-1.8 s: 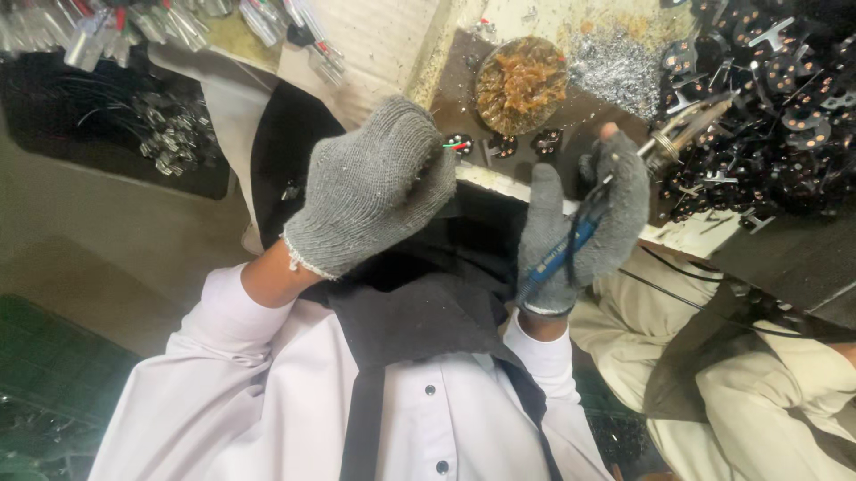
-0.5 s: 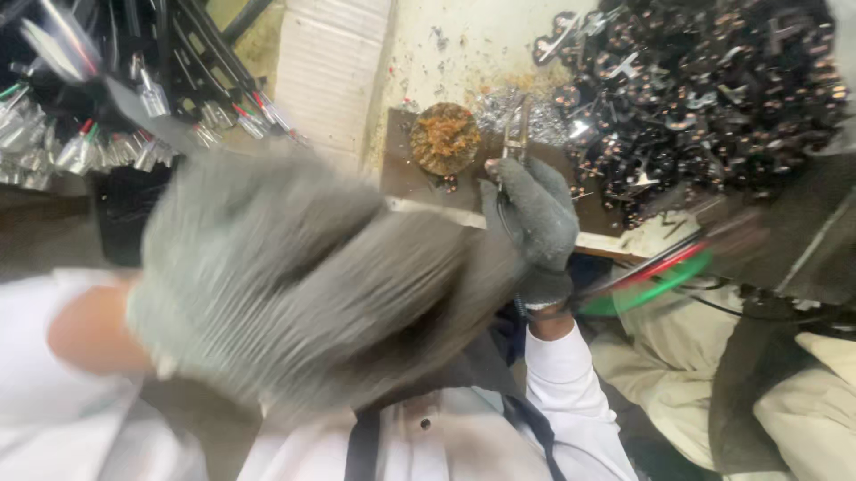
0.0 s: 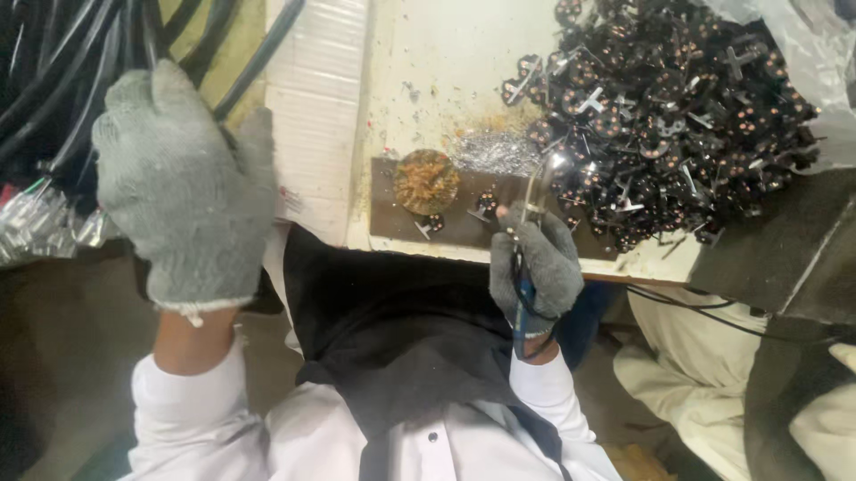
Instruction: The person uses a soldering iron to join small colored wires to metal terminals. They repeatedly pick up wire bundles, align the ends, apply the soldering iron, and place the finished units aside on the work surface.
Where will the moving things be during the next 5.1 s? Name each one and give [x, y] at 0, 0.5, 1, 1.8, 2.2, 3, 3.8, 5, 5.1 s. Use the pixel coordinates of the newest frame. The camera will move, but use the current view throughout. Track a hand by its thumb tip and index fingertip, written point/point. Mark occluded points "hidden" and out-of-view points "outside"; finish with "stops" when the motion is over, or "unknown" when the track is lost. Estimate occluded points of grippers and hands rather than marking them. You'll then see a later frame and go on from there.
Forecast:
blue-handled soldering iron: [526, 247] [549, 270] [561, 271] [523, 253] [518, 256] [534, 259] [518, 268] [515, 301] [516, 302]
black cable with red and green wires: hidden [146, 69] [448, 281] [450, 278] [451, 284] [452, 270] [434, 270] [411, 250] [413, 254]
left hand: [265, 75]/[192, 61] [151, 85]/[147, 74] [419, 298]/[430, 285] [427, 285]/[434, 272] [426, 307]/[430, 296] [431, 279]/[430, 266] [431, 270]/[423, 258] [424, 249]/[409, 237] [428, 252]/[412, 238]
right hand: [507, 231]/[518, 215] [515, 245]/[519, 239] [463, 290]/[483, 271] [464, 267]/[513, 243] [461, 278]/[505, 247] [480, 265]/[535, 241] [464, 277]/[507, 259] [493, 293]/[493, 273] [495, 299]/[502, 270]

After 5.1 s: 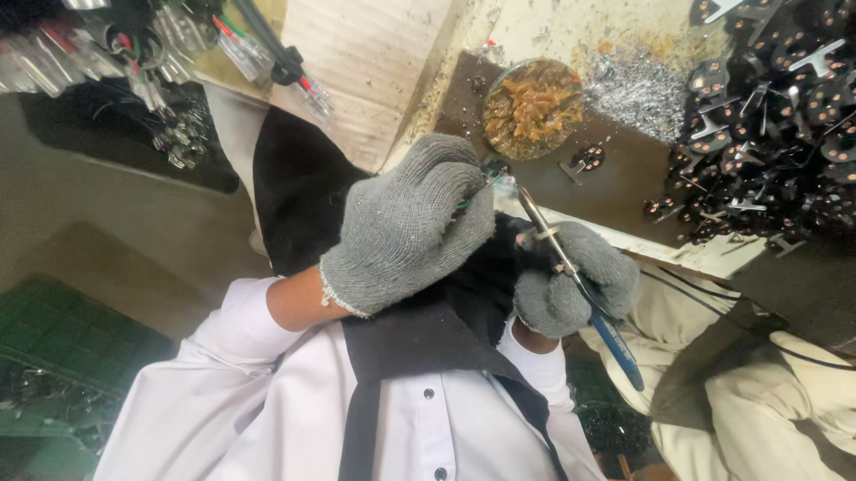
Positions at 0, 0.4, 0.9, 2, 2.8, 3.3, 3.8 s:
blue-handled soldering iron: [578, 281] [543, 278] [598, 269] [545, 275] [579, 270] [593, 267] [613, 269]
right hand: [557, 274]/[561, 234] [537, 250]/[541, 241] [581, 258]/[580, 237] [527, 253]/[545, 231] [559, 259]/[563, 230] [580, 258]/[588, 225] [600, 255]/[622, 225]

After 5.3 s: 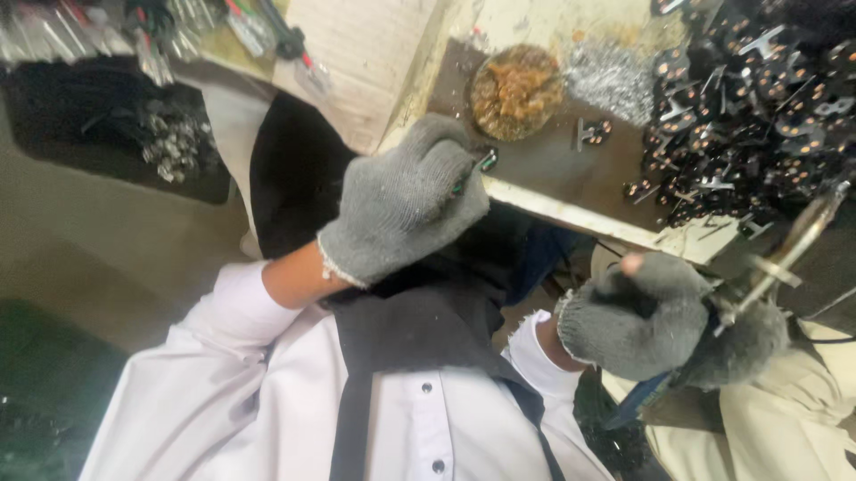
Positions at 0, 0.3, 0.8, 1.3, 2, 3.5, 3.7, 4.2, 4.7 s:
blue-handled soldering iron: [729, 314] [610, 227] [583, 236] [577, 233] [584, 228] [552, 212] [550, 201] [539, 209] [545, 216]
black cable with red and green wires: [465, 179] [467, 183] [484, 210] [499, 223] [500, 224] [484, 182] [487, 174] [473, 173] [475, 170]
round black terminal with metal tab: [486, 158] [489, 162] [488, 197] [497, 200] [509, 204] [491, 176] [489, 163] [479, 163] [479, 164]
left hand: [477, 169]/[464, 165] [476, 204]/[462, 167] [477, 219]/[477, 193] [487, 228]/[489, 215] [491, 241]/[488, 215] [475, 192]/[467, 171] [477, 186]/[465, 167] [468, 182]/[457, 160] [471, 188]/[461, 166]
right hand: [661, 271]/[707, 283] [586, 215]/[611, 209] [516, 229]/[585, 223] [515, 223]/[572, 208] [537, 210]/[565, 199] [469, 188]/[502, 175] [473, 180]/[508, 164] [479, 185]/[499, 166] [484, 186]/[504, 177]

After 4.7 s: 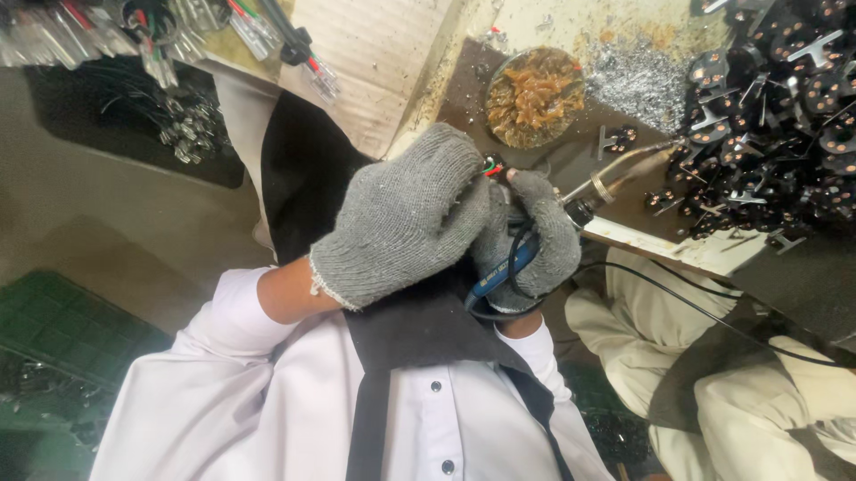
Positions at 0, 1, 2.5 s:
blue-handled soldering iron: [562, 220] [557, 218] [562, 259]
right hand: [499, 186]/[521, 177] [502, 192]/[514, 181] [546, 250]/[546, 224]

